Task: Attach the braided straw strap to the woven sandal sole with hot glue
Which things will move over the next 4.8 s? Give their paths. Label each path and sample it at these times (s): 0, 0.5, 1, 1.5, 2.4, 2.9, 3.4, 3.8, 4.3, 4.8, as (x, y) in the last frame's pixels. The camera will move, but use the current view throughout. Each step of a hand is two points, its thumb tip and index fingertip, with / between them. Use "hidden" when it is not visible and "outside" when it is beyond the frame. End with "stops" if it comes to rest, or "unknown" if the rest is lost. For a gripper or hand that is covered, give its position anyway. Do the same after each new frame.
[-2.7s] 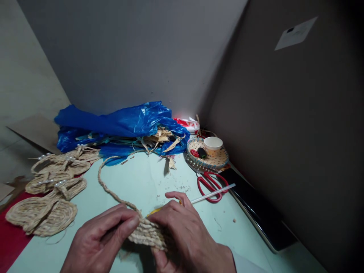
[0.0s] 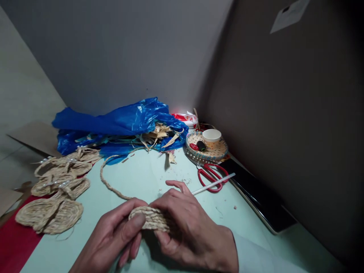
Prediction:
woven straw sandal sole: (151, 219) (149, 225) (135, 221) (109, 188) (115, 197) (119, 203) (133, 215) (149, 230) (151, 240) (151, 233)
braided straw strap: (107, 184) (110, 185) (102, 183) (117, 157) (111, 170) (106, 181) (122, 180) (121, 177) (129, 180) (124, 180)
yellow hot glue gun: (156, 204) (156, 204) (156, 204) (156, 204) (178, 200) (184, 185) (195, 158) (160, 179) (157, 174) (158, 173)
left hand: (149, 209)/(149, 225) (145, 211)/(141, 211) (128, 201)/(126, 209) (103, 177)/(97, 177) unknown
right hand: (156, 233)/(149, 215) (147, 254)/(142, 205) (144, 198)/(140, 198) (124, 149)/(124, 150) (194, 233)/(182, 230) unknown

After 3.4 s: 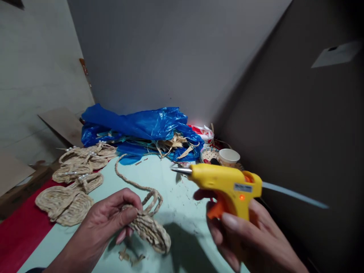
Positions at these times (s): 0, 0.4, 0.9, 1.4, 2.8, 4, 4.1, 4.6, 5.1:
woven straw sandal sole: (149, 230) (163, 251) (164, 264) (165, 255) (151, 239) (150, 240) (150, 240) (152, 240) (148, 240)
braided straw strap: (142, 188) (142, 184) (149, 189) (143, 187) (150, 189) stops
yellow hot glue gun: (230, 187) (181, 196) (180, 190) (179, 188) (199, 221) (200, 217) stops
left hand: (145, 203)/(139, 210) (161, 219)/(152, 232) (161, 229)/(149, 242) (160, 230)/(157, 223) (145, 210)/(140, 210) unknown
right hand: (219, 216)/(199, 202) (161, 225)/(162, 209) (153, 214)/(159, 205) (156, 212)/(160, 205) (209, 236)/(202, 244) (197, 226)/(181, 214) (196, 226)/(181, 215) (194, 230)/(179, 222) (196, 235)/(182, 219)

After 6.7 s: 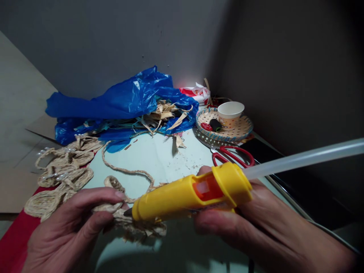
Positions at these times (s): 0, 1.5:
right hand: (185, 220)/(166, 210) (194, 217)/(164, 225)

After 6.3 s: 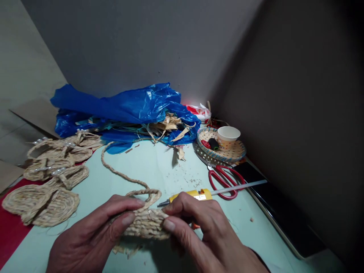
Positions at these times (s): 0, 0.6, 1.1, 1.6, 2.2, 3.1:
woven straw sandal sole: (145, 224) (143, 225) (147, 245) (145, 248) (143, 243) (146, 220)
braided straw strap: hidden (133, 181) (130, 185) (128, 190) (125, 189) (110, 175)
right hand: (167, 221)/(167, 228) (162, 220)/(163, 230) (162, 221)/(157, 218) (166, 224)/(160, 230) (168, 231)/(160, 240) (162, 241)/(159, 212)

